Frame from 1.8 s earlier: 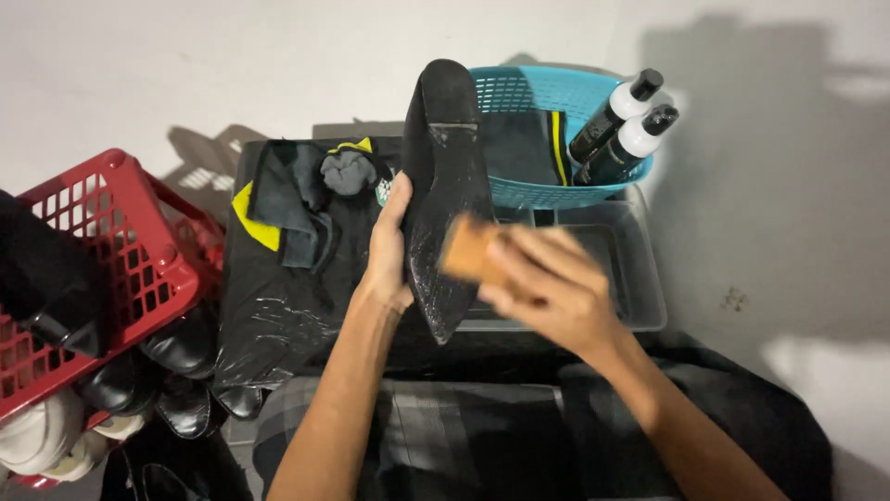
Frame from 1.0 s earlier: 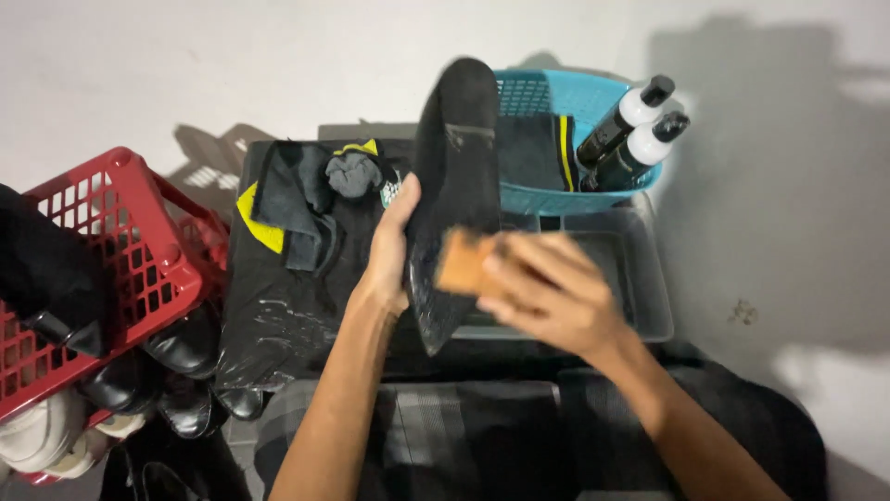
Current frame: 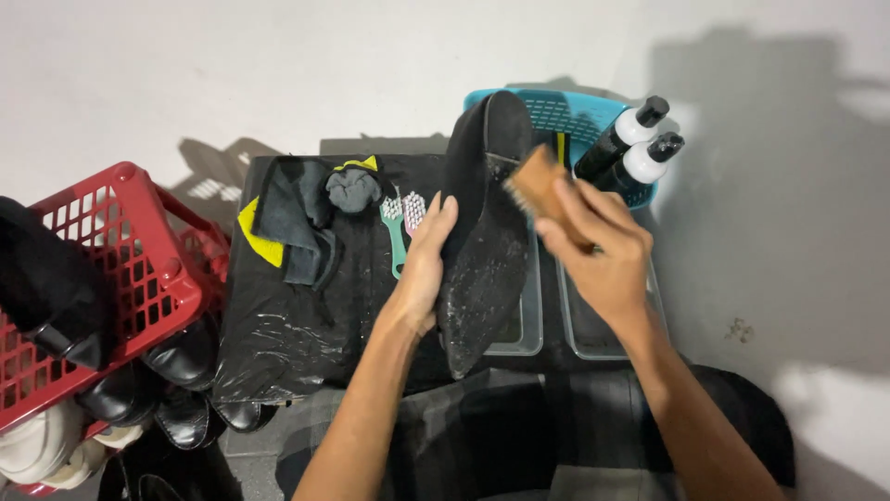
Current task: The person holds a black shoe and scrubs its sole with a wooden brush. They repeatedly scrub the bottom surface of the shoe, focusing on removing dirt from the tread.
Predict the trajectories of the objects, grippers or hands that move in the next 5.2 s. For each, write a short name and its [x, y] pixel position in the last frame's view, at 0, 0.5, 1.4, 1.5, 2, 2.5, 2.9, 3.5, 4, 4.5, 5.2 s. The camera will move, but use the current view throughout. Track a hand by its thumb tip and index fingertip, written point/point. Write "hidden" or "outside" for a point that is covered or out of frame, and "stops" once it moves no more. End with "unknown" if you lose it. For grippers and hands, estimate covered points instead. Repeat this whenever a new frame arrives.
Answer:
black pointed shoe: [487, 234] [520, 234] [548, 245] [546, 242] [544, 241] [543, 241] [546, 252] [548, 256] stops
wooden brush: [549, 195] [555, 131] [594, 149] [583, 152] [585, 149] [576, 144] [592, 144] [596, 146] [606, 142] stops
left hand: [457, 198]/[444, 192] [526, 236]/[500, 187] [580, 256]/[554, 204] [573, 253]/[548, 199] [569, 248]/[545, 199] [566, 252]/[541, 200] [553, 279]/[546, 215] [539, 279]/[545, 218] [538, 285]/[546, 208] [531, 288]/[533, 211] [534, 287]/[537, 209]
right hand: [545, 221]/[561, 182] [552, 146]/[567, 104] [587, 164]/[607, 136] [581, 165]/[597, 139] [580, 160]/[596, 133] [575, 157]/[588, 127] [580, 162]/[605, 120] [581, 167]/[607, 129] [590, 160]/[617, 132] [587, 162]/[615, 143] [591, 160]/[623, 147]

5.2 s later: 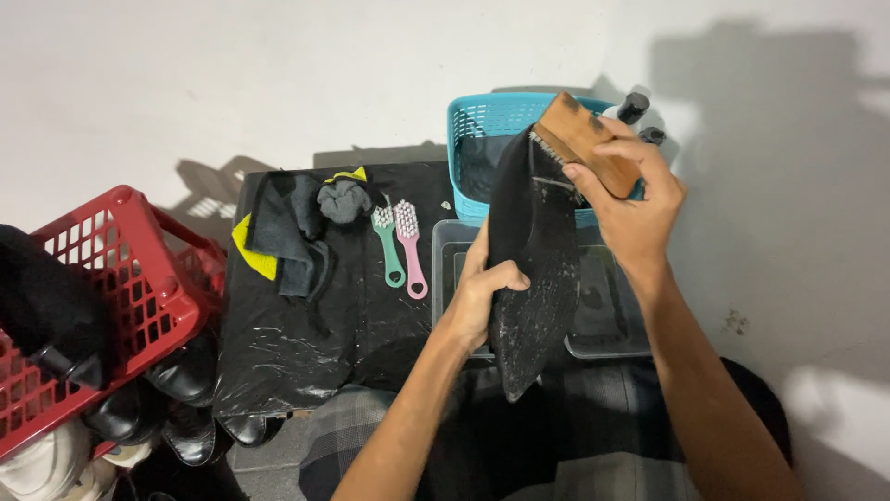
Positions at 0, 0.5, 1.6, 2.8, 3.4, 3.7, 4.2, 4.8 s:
wooden brush: [584, 145] [585, 142] [577, 152] [572, 166] [569, 168] [568, 167] [569, 164] [580, 152]
right hand: [570, 160]/[600, 145] [575, 153]/[598, 121] [565, 165]/[592, 148] [563, 181]/[592, 168] [557, 180]/[583, 164] [557, 180]/[580, 164] [557, 175]/[592, 178] [571, 161]/[616, 181]

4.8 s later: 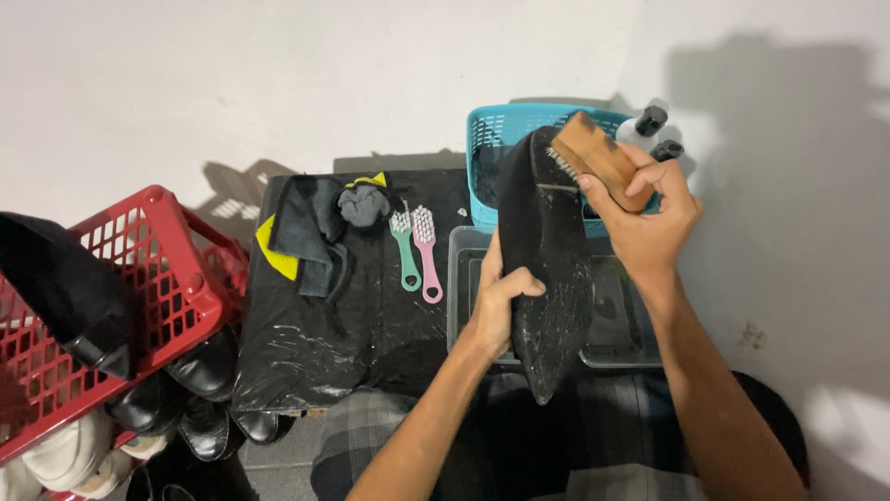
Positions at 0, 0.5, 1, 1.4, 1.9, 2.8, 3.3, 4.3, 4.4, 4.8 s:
black pointed shoe: [545, 262] [556, 272] [529, 267] [534, 265] [514, 252] [495, 230] [478, 241] [488, 293] stops
wooden brush: [598, 161] [603, 149] [569, 188] [584, 163] [557, 200] [600, 275] [618, 264] [529, 160] [515, 192] [523, 225]
left hand: [539, 294]/[533, 216] [544, 300]/[542, 220] [533, 293]/[523, 224] [533, 292]/[513, 219] [511, 278]/[497, 218] [487, 280]/[456, 208] [468, 279]/[463, 203] [482, 328]/[485, 252] [484, 334]/[489, 261] [478, 325]/[472, 260]
right hand: [589, 170]/[633, 189] [586, 164]/[609, 140] [555, 210]/[575, 181] [572, 176]/[596, 150] [547, 216]/[571, 188] [584, 293]/[608, 284] [628, 263]/[610, 243] [526, 178]/[533, 140] [517, 221]/[516, 173] [528, 250]/[524, 210]

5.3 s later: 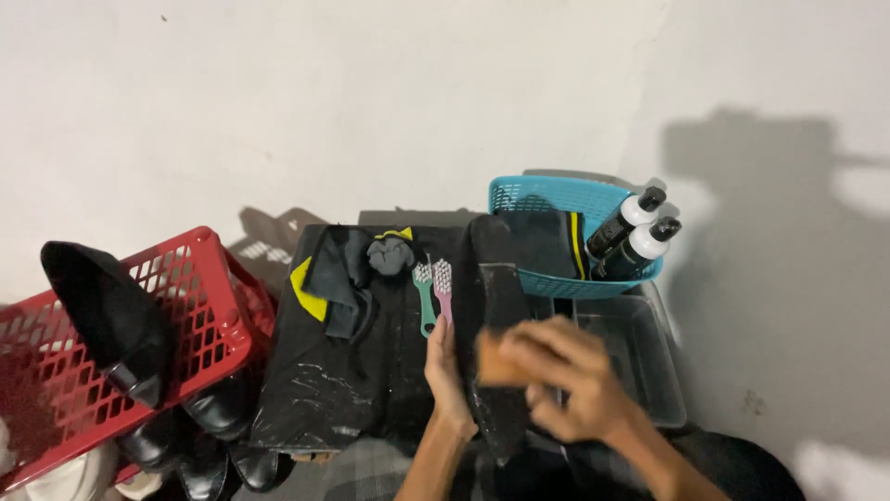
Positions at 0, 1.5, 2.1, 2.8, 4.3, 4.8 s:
black pointed shoe: [494, 327] [486, 328] [490, 329] [520, 339] [528, 351] [524, 348]
wooden brush: [512, 360] [523, 357] [527, 352] [532, 333] [548, 325] [558, 327]
left hand: [441, 322]/[472, 302] [394, 343]/[475, 322] [401, 370]/[484, 354] [522, 379]/[499, 353] [510, 389]/[519, 365] [458, 322]/[510, 361]
right hand: [531, 384]/[508, 345] [516, 382]/[516, 348] [515, 370]/[514, 345] [500, 377]/[524, 306] [529, 338]/[542, 299] [549, 346]/[551, 311]

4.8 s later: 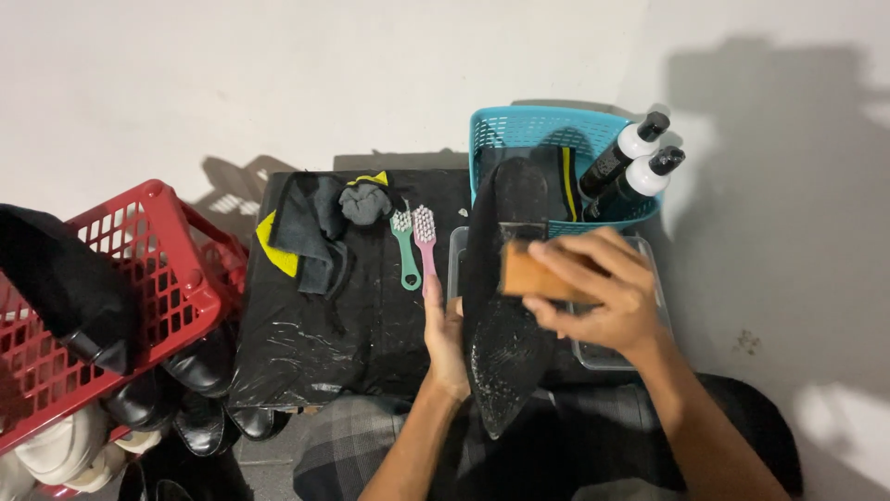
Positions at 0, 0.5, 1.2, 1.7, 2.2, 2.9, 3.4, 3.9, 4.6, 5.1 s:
black pointed shoe: [506, 296] [504, 294] [502, 292] [445, 254] [425, 256] [421, 262] [428, 261] [480, 288] [472, 285] [430, 282]
wooden brush: [542, 273] [541, 267] [524, 294] [486, 339] [485, 309] [454, 393] [458, 383] [497, 294] [529, 248] [605, 282]
left hand: [432, 270]/[490, 311] [464, 271]/[505, 271] [474, 281]/[504, 285] [416, 261]/[482, 247] [400, 251]/[455, 230] [382, 255]/[450, 243] [392, 255]/[456, 251] [452, 268]/[497, 282] [449, 277]/[497, 285] [401, 269]/[452, 264]
right hand: [532, 294]/[534, 255] [531, 285]/[529, 249] [509, 313]/[506, 279] [483, 364]/[479, 328] [481, 335]/[479, 300] [446, 422]/[436, 375] [445, 408]/[446, 363] [482, 311]/[494, 276] [519, 258]/[535, 226] [598, 292]/[612, 278]

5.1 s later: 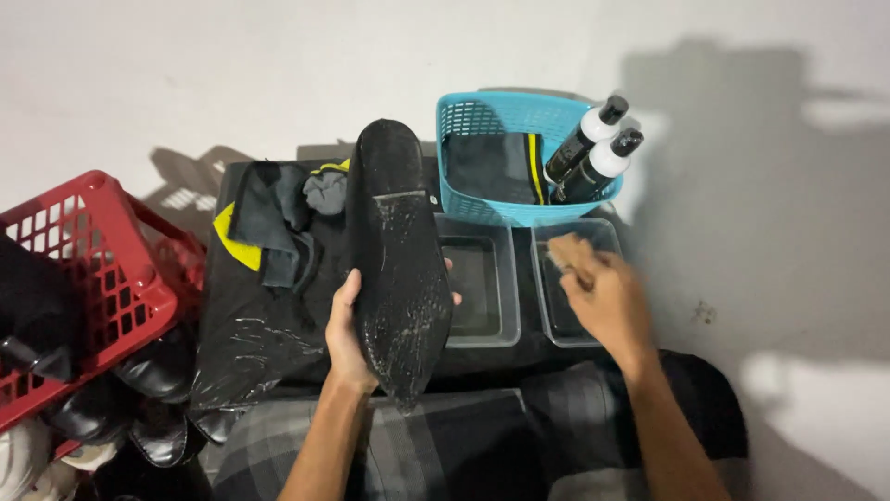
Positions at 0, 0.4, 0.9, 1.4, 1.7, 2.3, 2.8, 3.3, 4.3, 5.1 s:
black pointed shoe: [398, 262] [400, 268] [426, 283] [448, 291] [442, 294] [442, 286] [424, 272] [426, 273] [429, 280] [411, 266]
wooden brush: [570, 259] [557, 257] [502, 202] [492, 177] [504, 175] [494, 243] [451, 288] [434, 318] [475, 233] [411, 372]
left hand: [367, 249]/[420, 245] [383, 250]/[422, 255] [405, 303]/[409, 299] [430, 319]/[430, 308] [418, 326]/[423, 314] [404, 282]/[453, 287] [403, 258]/[430, 269] [394, 272]/[415, 291] [390, 273]/[447, 270] [369, 267]/[443, 266]
right hand: [564, 269]/[576, 256] [546, 275]/[563, 257] [511, 238]/[518, 182] [494, 205]/[505, 167] [503, 205]/[521, 166] [488, 261]/[490, 221] [444, 316]/[449, 277] [432, 343]/[436, 304] [463, 249]/[478, 214] [415, 403]/[403, 360]

